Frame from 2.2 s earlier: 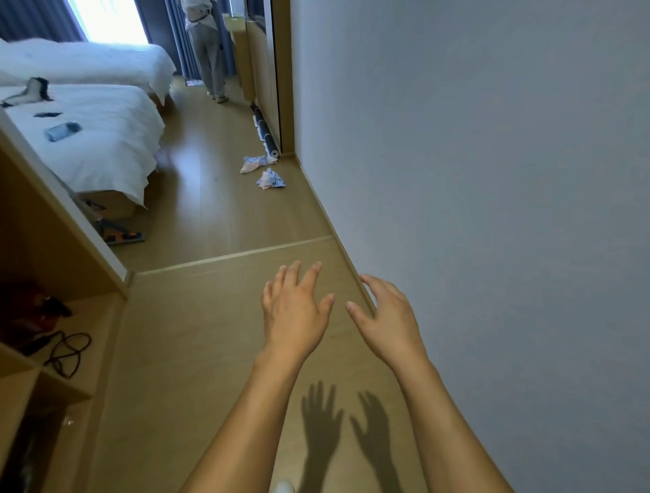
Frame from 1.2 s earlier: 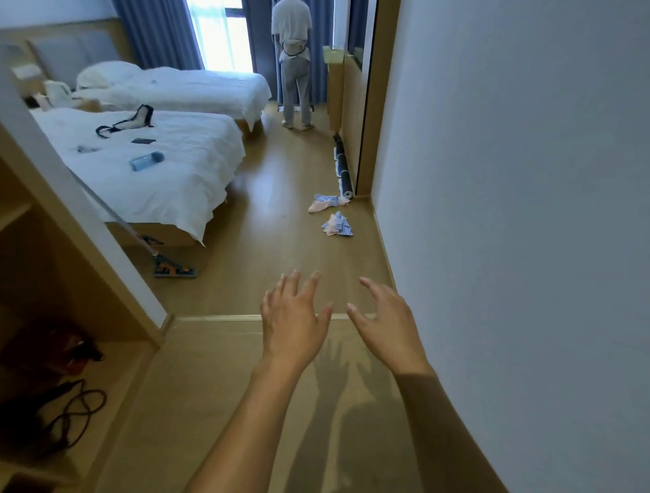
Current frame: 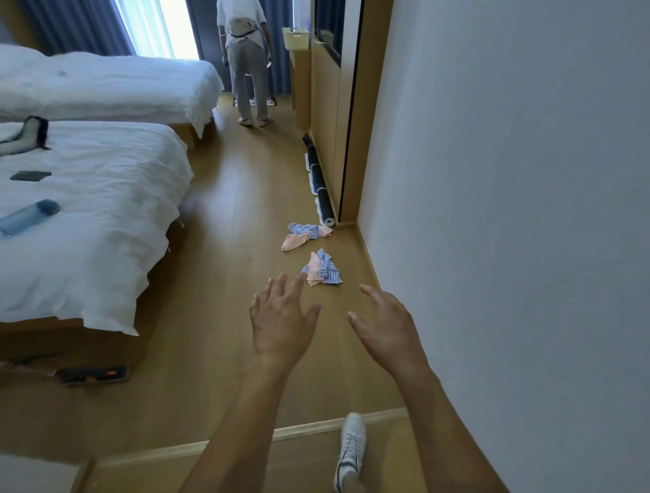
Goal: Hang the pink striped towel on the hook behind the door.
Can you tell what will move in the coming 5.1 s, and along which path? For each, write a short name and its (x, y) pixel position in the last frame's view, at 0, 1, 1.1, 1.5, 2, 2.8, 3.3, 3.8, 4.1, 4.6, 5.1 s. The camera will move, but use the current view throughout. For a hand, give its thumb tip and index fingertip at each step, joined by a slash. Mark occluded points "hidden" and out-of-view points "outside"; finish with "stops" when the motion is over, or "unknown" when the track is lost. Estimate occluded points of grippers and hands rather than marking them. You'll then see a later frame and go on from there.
pink striped towel: (314, 269) (314, 269) (314, 269) (314, 269) (314, 269) (313, 269) (313, 266) (310, 224) (324, 182) (343, 118) (359, 98)
left hand: (317, 299)/(301, 268) (310, 176)/(300, 164) (308, 171)/(299, 160) (296, 168)/(291, 162) (300, 210)/(296, 208) (306, 268)/(307, 270) (307, 265)/(308, 265) (304, 216)/(306, 216) (319, 170)/(318, 171) (340, 96)/(340, 99) (358, 66)/(358, 73)
right hand: (348, 311)/(361, 282) (342, 180)/(348, 172) (339, 175)/(345, 168) (322, 168)/(330, 166) (317, 203)/(319, 204) (312, 256)/(310, 256) (314, 257)/(307, 255) (312, 219)/(313, 220) (324, 175)/(325, 176) (350, 101)/(350, 104) (371, 77)/(371, 80)

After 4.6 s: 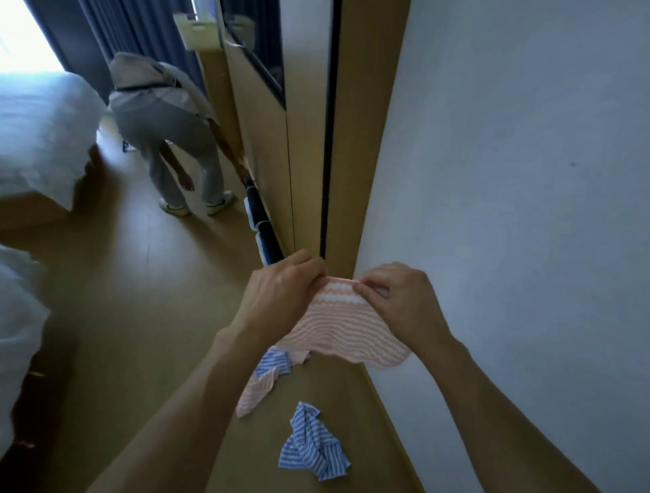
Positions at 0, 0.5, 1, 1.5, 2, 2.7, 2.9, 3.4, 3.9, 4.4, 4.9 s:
pink striped towel: (341, 323) (438, 392) outside hidden hidden hidden hidden hidden hidden hidden hidden
left hand: (326, 275)/(325, 277) (439, 309)/(431, 318) unknown
right hand: (357, 284)/(356, 288) (515, 358)/(505, 357) unknown

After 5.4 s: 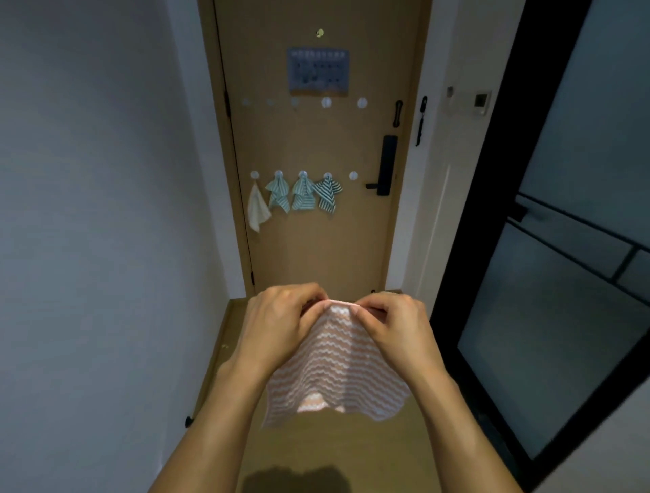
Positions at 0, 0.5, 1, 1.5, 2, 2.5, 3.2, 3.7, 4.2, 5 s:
pink striped towel: (339, 364) (345, 282) (341, 227) (346, 208) (359, 189) (354, 188) stops
left hand: (329, 299)/(322, 303) (336, 238)/(333, 244) (338, 199)/(338, 203) (342, 182)/(340, 187) (354, 171)/(351, 175) (350, 169)/(346, 174) (348, 169)/(346, 174) (349, 182)/(347, 182) (348, 178)/(347, 180) (342, 167)/(337, 161)
right hand: (353, 309)/(352, 313) (356, 246)/(354, 249) (357, 206)/(354, 210) (358, 189)/(355, 193) (366, 172)/(364, 177) (362, 173)/(361, 177) (361, 171)/(360, 174) (361, 177)/(361, 182) (360, 180)/(361, 181) (351, 168)/(352, 163)

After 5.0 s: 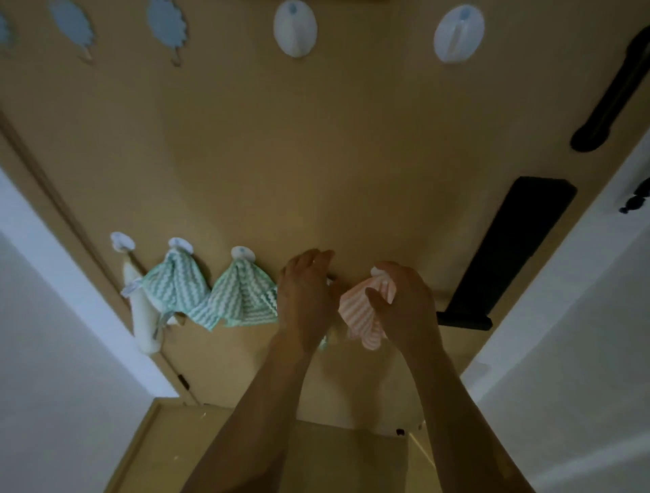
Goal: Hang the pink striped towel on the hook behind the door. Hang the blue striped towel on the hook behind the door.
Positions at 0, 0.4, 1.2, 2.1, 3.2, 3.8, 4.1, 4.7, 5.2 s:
left hand: (339, 279)/(330, 251) (341, 313)/(316, 278) outside unknown
right hand: (371, 289)/(377, 264) (364, 318)/(370, 288) outside unknown

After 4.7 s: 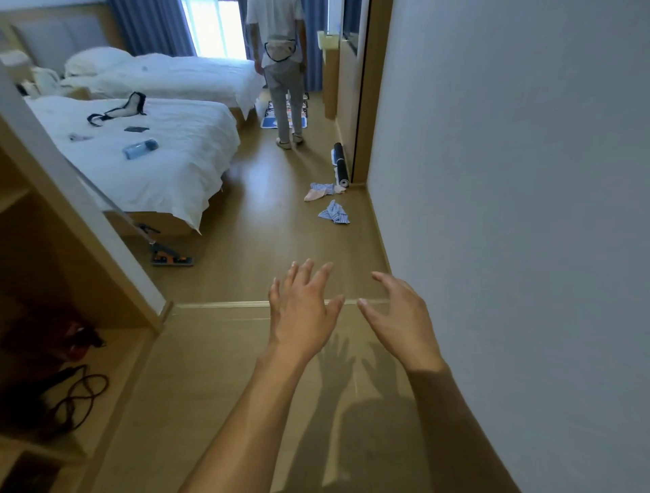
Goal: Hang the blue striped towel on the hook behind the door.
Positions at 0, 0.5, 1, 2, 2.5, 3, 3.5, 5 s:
left hand: (341, 291)/(328, 258) (339, 215)/(330, 196) (322, 158)/(318, 145) (321, 114)/(317, 108) (319, 99)/(318, 93) (323, 108)/(322, 104) (333, 122)/(333, 119) (340, 207)/(340, 210)
right hand: (359, 296)/(373, 268) (351, 222)/(363, 207) (331, 161)/(343, 153) (338, 121)/(344, 118) (333, 106)/(341, 105) (337, 113)/(344, 114) (343, 130)/(346, 132) (345, 213)/(346, 214)

